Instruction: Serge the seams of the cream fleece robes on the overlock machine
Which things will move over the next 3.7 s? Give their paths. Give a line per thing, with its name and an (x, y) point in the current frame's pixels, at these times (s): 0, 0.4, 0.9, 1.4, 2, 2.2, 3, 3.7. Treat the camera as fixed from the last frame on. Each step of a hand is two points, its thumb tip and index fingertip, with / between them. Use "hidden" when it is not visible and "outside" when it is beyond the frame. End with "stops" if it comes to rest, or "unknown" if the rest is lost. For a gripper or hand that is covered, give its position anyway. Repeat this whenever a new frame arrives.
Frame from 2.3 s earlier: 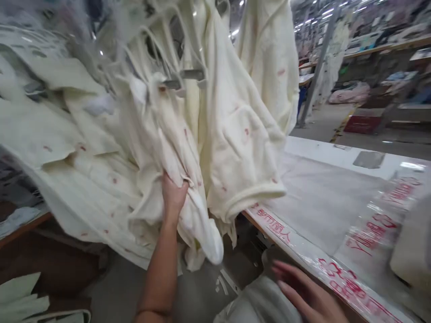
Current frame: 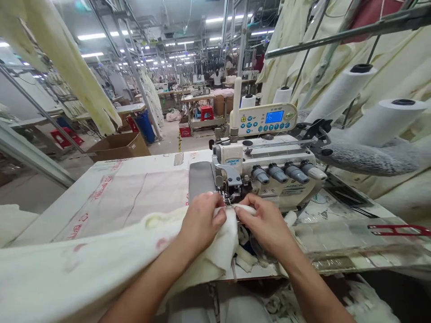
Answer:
cream fleece robe: (114, 265) (121, 261) (108, 264) (116, 256) (103, 267) (95, 274) (105, 268) (88, 253)
left hand: (220, 209)/(221, 211) (219, 205)/(219, 209) (217, 202)/(219, 204) (217, 201)/(216, 205) (228, 242)/(236, 235) (236, 244)/(240, 246) (205, 243)/(225, 218) (201, 197)/(215, 187)
right hand: (238, 209)/(242, 216) (241, 206)/(239, 209) (240, 229)/(250, 228) (237, 237)/(241, 255) (236, 248)/(234, 251) (239, 252)/(240, 266) (252, 249)/(245, 247) (245, 219)/(241, 217)

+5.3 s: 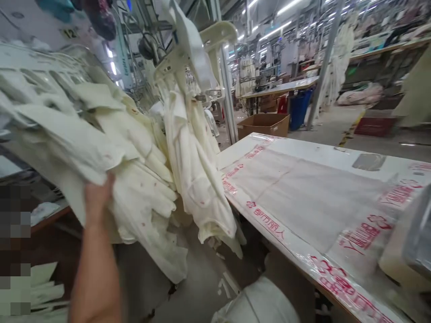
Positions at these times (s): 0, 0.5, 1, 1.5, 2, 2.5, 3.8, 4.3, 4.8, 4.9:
cream fleece robe: (199, 175) (201, 182) (235, 209) (261, 226) (257, 210) (279, 216) (286, 223) (294, 220) (319, 223) (323, 222)

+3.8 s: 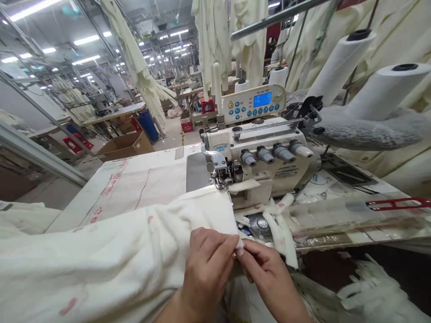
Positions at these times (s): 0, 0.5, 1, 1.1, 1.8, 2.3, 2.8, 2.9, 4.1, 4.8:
cream fleece robe: (114, 260) (112, 254) (137, 233) (139, 230) (132, 224) (118, 231) (67, 259) (53, 272) hidden hidden
cream fleece robe: hidden hidden hidden hidden hidden hidden hidden hidden (70, 282) (56, 286)
left hand: (228, 246)/(240, 237) (225, 224)/(228, 224) (210, 187)/(209, 192) (209, 184)/(209, 190) (204, 178)/(203, 180) (201, 162)/(200, 163) (174, 172)/(176, 179) (170, 183)/(176, 187) unknown
right hand: (235, 245)/(235, 265) (245, 238)/(233, 237) (251, 234)/(240, 231) (252, 231)/(239, 228) (245, 214)/(234, 212) (235, 193)/(231, 192) (229, 224)/(224, 215) (226, 222)/(223, 218) unknown

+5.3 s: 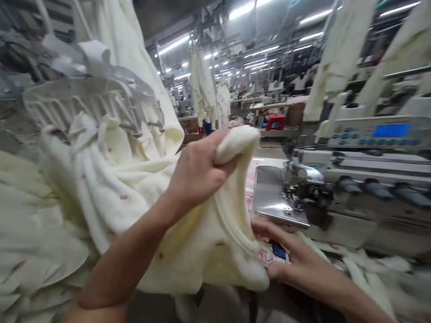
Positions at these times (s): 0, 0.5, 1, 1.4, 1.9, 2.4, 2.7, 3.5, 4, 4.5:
cream fleece robe: (168, 224) (172, 223) (189, 211) (182, 213) (192, 209) (194, 210) (197, 214) (204, 210) (201, 209) (191, 211)
left hand: (244, 163)/(249, 149) (231, 175)/(227, 182) (232, 155)/(229, 154) (296, 213)/(294, 214) (286, 204)/(289, 208) (288, 202)/(287, 205) (289, 202)/(286, 205) (287, 198)/(287, 203) (283, 190)/(282, 194) (304, 233)/(313, 236)
right hand: (264, 254)/(252, 217) (253, 269)/(248, 267) (324, 231)/(316, 227) (314, 214)/(310, 220) (317, 210)/(314, 213) (304, 230)/(296, 245) (312, 237)/(308, 222) (321, 240)/(305, 218) (315, 224)/(303, 219) (313, 240)/(321, 228)

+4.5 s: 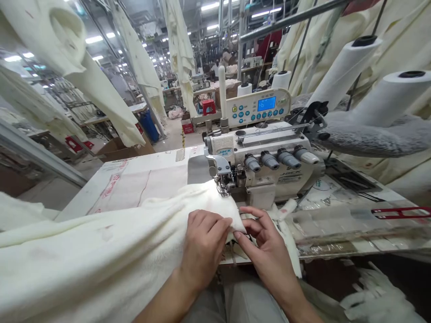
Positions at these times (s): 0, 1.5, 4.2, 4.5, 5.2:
cream fleece robe: (114, 256) (109, 244) hidden hidden hidden
cream fleece robe: hidden hidden outside (74, 318) (111, 257)
left hand: (228, 227)/(235, 226) (201, 189)/(213, 183) (112, 218)/(135, 166) (124, 188)/(131, 187) (215, 199)/(216, 201)
right hand: (237, 228)/(241, 209) (239, 205)/(235, 202) (208, 290)/(199, 237) (235, 269)/(233, 270) (231, 197)/(234, 203)

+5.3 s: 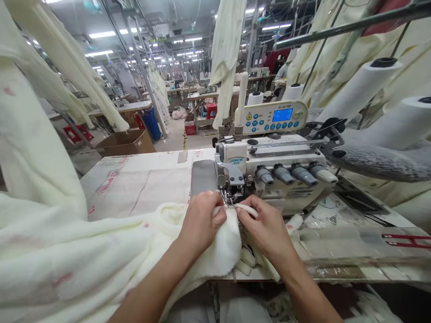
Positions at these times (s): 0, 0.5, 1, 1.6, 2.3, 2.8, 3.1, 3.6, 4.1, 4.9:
cream fleece robe: (114, 260) (123, 249) (114, 256) (127, 248) (135, 243) (143, 241) (149, 236) (111, 267) (95, 281) (117, 254)
left hand: (221, 207)/(222, 211) (221, 203)/(221, 208) (220, 203)/(221, 206) (222, 204)/(221, 207) (221, 199)/(221, 204) (219, 197)/(220, 202) (218, 192)/(219, 197) (237, 248)/(246, 244) (243, 254)/(250, 252) (208, 207)/(221, 194)
right hand: (239, 208)/(240, 214) (246, 209)/(245, 206) (235, 229)/(236, 248) (242, 242)/(239, 223) (246, 239)/(234, 208) (250, 235)/(234, 213) (251, 227)/(234, 209) (243, 249)/(247, 223) (252, 254)/(251, 226) (243, 213)/(240, 213)

